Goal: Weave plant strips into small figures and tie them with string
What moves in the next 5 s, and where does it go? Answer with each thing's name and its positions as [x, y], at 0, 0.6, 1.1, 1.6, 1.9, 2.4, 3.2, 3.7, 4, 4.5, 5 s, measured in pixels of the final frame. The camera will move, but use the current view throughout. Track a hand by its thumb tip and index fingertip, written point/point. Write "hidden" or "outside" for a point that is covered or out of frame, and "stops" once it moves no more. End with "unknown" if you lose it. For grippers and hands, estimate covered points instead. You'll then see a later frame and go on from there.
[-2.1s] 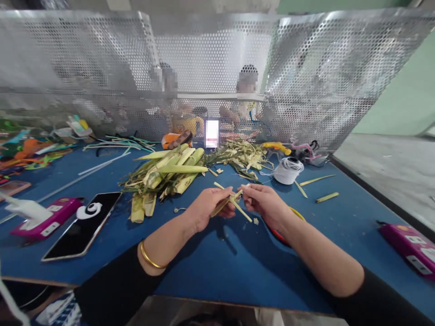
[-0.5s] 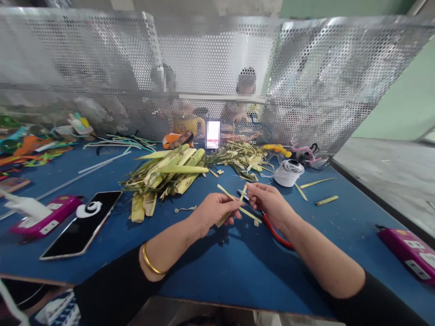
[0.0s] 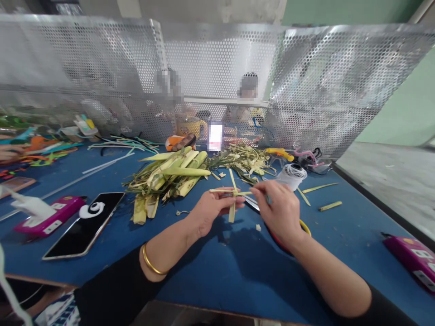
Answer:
woven leaf-strip cross: [235, 193] [233, 197] [232, 195] [238, 207] [236, 209] [233, 198] [238, 198] [235, 198] [230, 193] [231, 197] [243, 230]
left hand: [243, 198]/[240, 192] [239, 202]/[238, 196] [237, 198]/[237, 192] [246, 201]/[245, 206] [245, 208]/[243, 213] [235, 190]/[241, 200] [240, 198]/[243, 196] [237, 192]/[240, 199] [232, 192]/[237, 191] [236, 197]/[235, 195] [252, 223]/[242, 237]
right hand: [251, 190]/[252, 193] [232, 217]/[237, 231] [243, 190]/[244, 200] [246, 193]/[249, 197] [243, 196]/[246, 201] [249, 184]/[248, 196] [240, 202]/[237, 210] [240, 199]/[236, 203] [243, 193]/[247, 209] [240, 205]/[249, 216] [238, 201]/[240, 206]

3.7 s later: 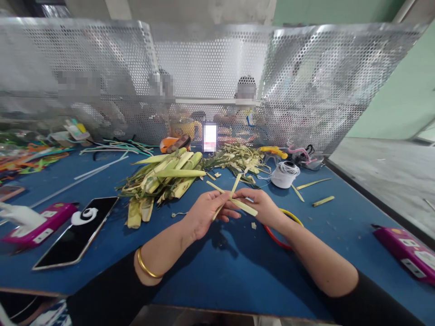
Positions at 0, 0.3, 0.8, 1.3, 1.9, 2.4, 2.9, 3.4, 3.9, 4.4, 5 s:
woven leaf-strip cross: [230, 197] [225, 192] [225, 197] [238, 228] [229, 199] [230, 198] [230, 200] [226, 195] [236, 200] [229, 197] [233, 203]
left hand: [231, 191]/[234, 198] [226, 192]/[231, 191] [230, 196]/[229, 195] [247, 222]/[237, 235] [232, 198]/[237, 200] [237, 204]/[239, 196] [234, 202]/[236, 196] [230, 198]/[230, 192] [239, 204]/[242, 206] [233, 197]/[230, 195] [234, 208]/[231, 203]
right hand: [235, 198]/[231, 202] [237, 192]/[242, 207] [234, 204]/[243, 214] [233, 200]/[234, 205] [235, 201]/[230, 204] [229, 211]/[225, 216] [232, 199]/[234, 202] [233, 207]/[226, 210] [239, 196]/[246, 207] [236, 196]/[234, 200] [234, 206]/[239, 207]

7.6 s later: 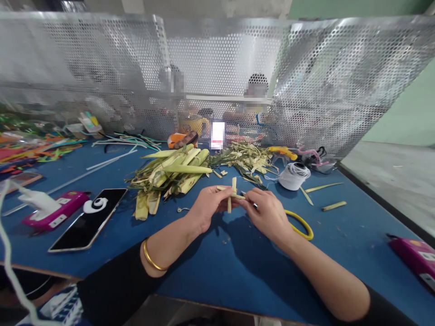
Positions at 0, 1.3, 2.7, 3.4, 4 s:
woven leaf-strip cross: [232, 196] [242, 223] [230, 190] [233, 197] [240, 213]
left hand: [239, 190]/[238, 193] [254, 214]/[249, 222] [238, 195]/[237, 191] [237, 186]/[235, 200] [248, 206]/[237, 219]
right hand: [240, 198]/[246, 208] [239, 200]/[239, 207] [240, 197]/[247, 210] [245, 188]/[243, 203] [241, 196]/[239, 199]

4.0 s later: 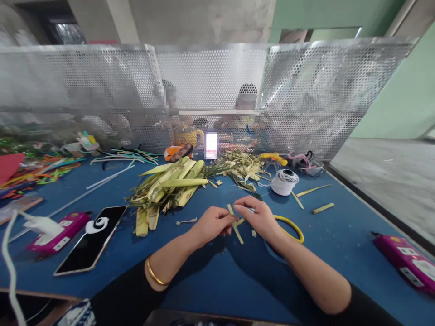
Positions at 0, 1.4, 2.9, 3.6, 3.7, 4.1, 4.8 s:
woven leaf-strip cross: [235, 224] [232, 214] [226, 204] [230, 200] [229, 201] [227, 206] [231, 218]
left hand: [242, 217]/[232, 230] [241, 215]/[234, 224] [227, 201]/[231, 209] [232, 203]/[235, 202] [232, 204]/[234, 202] [235, 208]/[231, 207] [238, 217]/[235, 232]
right hand: [235, 207]/[234, 210] [236, 206]/[241, 213] [231, 213]/[232, 221] [243, 207]/[235, 204] [239, 207]/[236, 210] [233, 211]/[236, 221] [236, 208]/[234, 215]

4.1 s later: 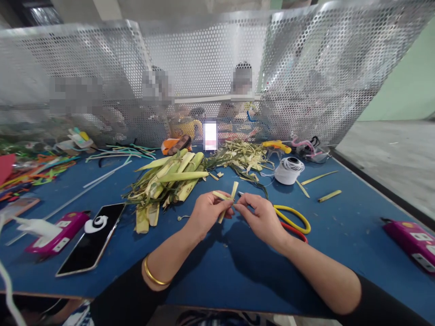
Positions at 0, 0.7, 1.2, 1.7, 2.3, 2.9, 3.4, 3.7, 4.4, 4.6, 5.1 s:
woven leaf-strip cross: [229, 201] [236, 214] [233, 204] stops
long tapered leaf strip: [318, 177] [318, 177] [318, 177] [312, 175] [308, 174] [269, 223] [229, 247] [239, 247] [224, 237] [220, 236] [226, 237]
short folded leaf piece: [330, 196] [330, 196] [330, 196] [330, 196] [362, 208] [335, 213] stops
left hand: [238, 201]/[233, 200] [241, 210]/[239, 225] [217, 191]/[221, 179] [219, 189]/[220, 180] [222, 190]/[223, 183] [232, 195]/[235, 193] [246, 213]/[239, 215] [248, 219]/[243, 215] [247, 216]/[237, 215] [243, 213]/[231, 209] [245, 213]/[232, 210]
right hand: [236, 203]/[239, 213] [238, 201]/[237, 207] [239, 200]/[236, 201] [303, 166]/[299, 163] [317, 176]/[313, 176] [270, 182]/[272, 187] [234, 207]/[245, 205] [233, 208]/[244, 211] [233, 208]/[245, 213] [237, 205]/[241, 208] [236, 203]/[248, 208]

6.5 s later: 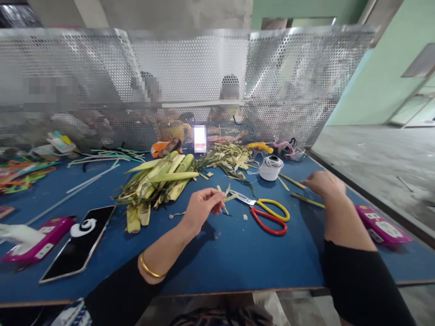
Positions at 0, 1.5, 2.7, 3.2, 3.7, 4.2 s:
short folded leaf piece: [308, 200] [210, 187] [217, 179] [225, 186] [222, 186] [226, 184]
left hand: [226, 193]/[225, 201] [213, 174]/[211, 179] [218, 184]/[220, 186] [223, 189]/[224, 191] [221, 188]/[221, 189] [224, 192]/[224, 193]
right hand: [302, 185]/[310, 187] [213, 197]/[218, 196] [214, 192]/[224, 193] [219, 184]/[232, 188] [224, 184]/[225, 183] [219, 185]/[230, 188]

